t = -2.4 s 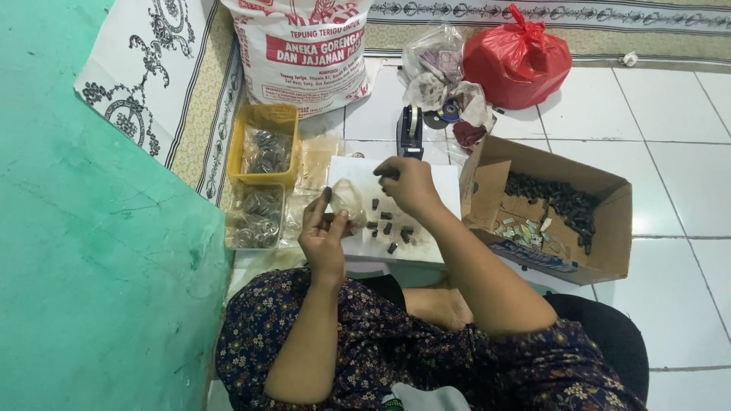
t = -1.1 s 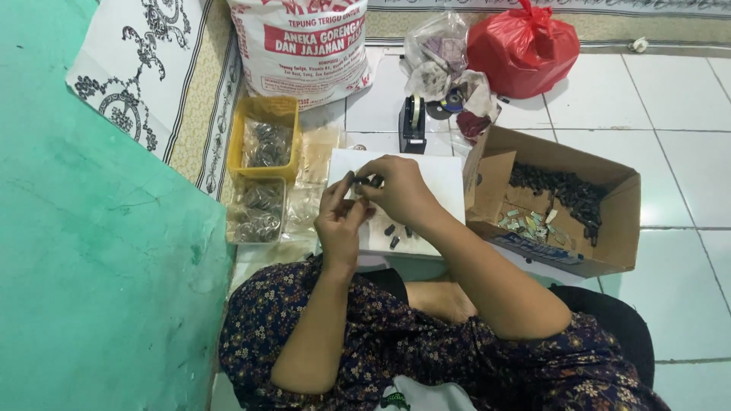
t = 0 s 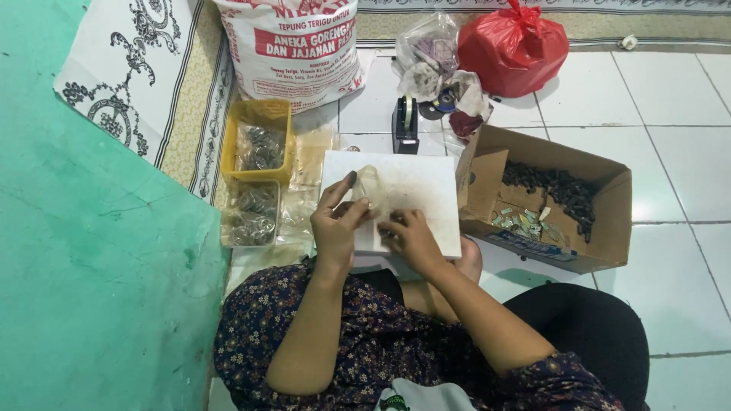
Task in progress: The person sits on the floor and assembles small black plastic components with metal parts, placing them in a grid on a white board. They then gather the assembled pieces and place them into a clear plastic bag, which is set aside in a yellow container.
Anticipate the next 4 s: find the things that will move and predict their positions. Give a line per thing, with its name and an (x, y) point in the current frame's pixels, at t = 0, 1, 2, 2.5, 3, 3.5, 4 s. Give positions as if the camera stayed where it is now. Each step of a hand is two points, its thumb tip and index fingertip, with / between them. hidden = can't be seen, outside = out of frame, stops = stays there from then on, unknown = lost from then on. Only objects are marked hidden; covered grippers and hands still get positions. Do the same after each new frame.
small clear plastic bag: (367, 192) (366, 209) (405, 224) (397, 206) (400, 208) (402, 214) (402, 217)
group of small black plastic components: (392, 226) (369, 191) hidden hidden hidden hidden hidden
left hand: (369, 200)/(353, 173) (363, 205)/(347, 178) (384, 193)/(396, 171) (402, 236)/(371, 187) (400, 224)/(383, 201) (405, 210)/(394, 210) (397, 208)/(385, 226)
right hand: (384, 243)/(381, 227) (365, 199)/(359, 177) (414, 209)/(416, 202) (408, 172)/(413, 168) (434, 119)/(447, 118) (424, 111)/(432, 102) (423, 131)/(423, 131)

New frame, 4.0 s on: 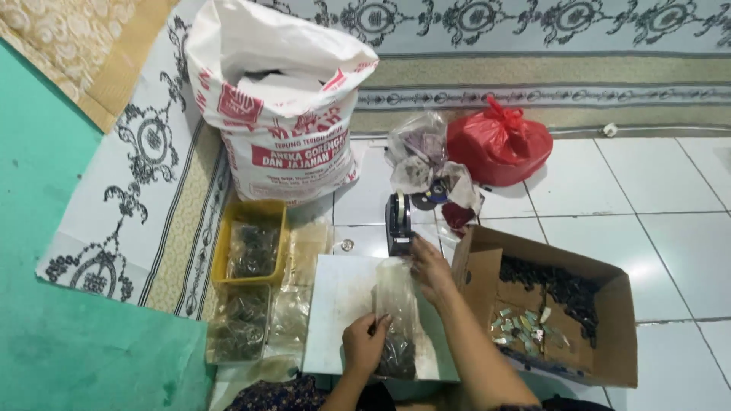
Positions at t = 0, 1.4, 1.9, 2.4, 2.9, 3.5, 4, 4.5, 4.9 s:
left hand: (390, 317)/(378, 337) (376, 295)/(384, 296) (385, 304)/(372, 279) (369, 305)/(376, 300) (370, 306)/(380, 305) (384, 314)/(379, 296) (411, 330)/(391, 300) (409, 330)/(389, 301) (400, 346)/(391, 310)
right hand: (414, 241)/(415, 235) (397, 297)/(401, 277) (398, 307)/(400, 280) (409, 299)/(401, 289) (398, 311)/(397, 289) (396, 314)/(398, 297) (398, 309)/(398, 297) (404, 304)/(399, 300) (403, 311)/(400, 306)

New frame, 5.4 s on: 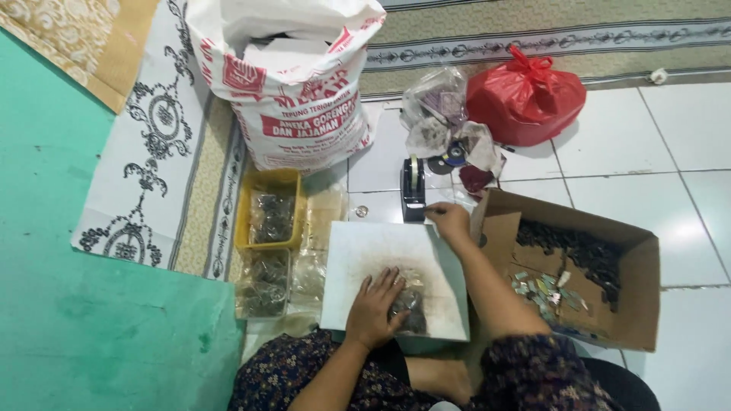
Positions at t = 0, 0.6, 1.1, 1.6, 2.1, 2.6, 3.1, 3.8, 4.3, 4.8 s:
small clear plastic bag: (408, 307) (408, 307) (408, 308) (406, 306) (406, 307) (407, 308) (410, 306) (412, 293) (425, 297) (430, 311)
left hand: (410, 310)/(404, 277) (410, 311)/(405, 278) (410, 310)/(405, 278) (409, 310)/(401, 274) (413, 313)/(400, 270) (414, 310)/(406, 284) (412, 295)/(403, 256) (383, 293)/(397, 280) (427, 306)/(402, 298) (426, 303)/(414, 289)
right hand: (425, 212)/(425, 210) (418, 199)/(430, 203) (421, 219)/(430, 218) (439, 201)/(441, 204) (408, 285)/(414, 285) (413, 290)/(423, 289) (399, 322)/(430, 293) (426, 321)/(429, 298) (430, 306)/(441, 289) (430, 296)/(433, 296)

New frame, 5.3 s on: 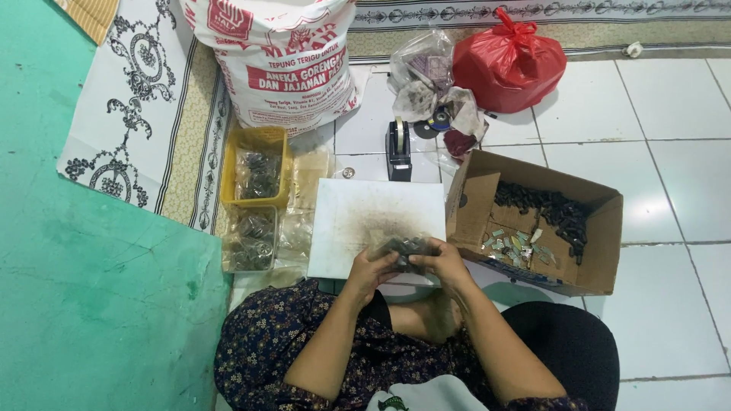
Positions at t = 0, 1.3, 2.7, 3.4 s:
small clear plastic bag: (405, 252) (377, 233) (253, 154) (262, 163)
left hand: (403, 252)/(392, 242) (368, 223)/(364, 230) (240, 155)/(225, 151) (263, 182)/(252, 163)
right hand: (405, 260)/(411, 247) (389, 229)/(392, 218) (280, 156)/(278, 142) (280, 167)/(280, 166)

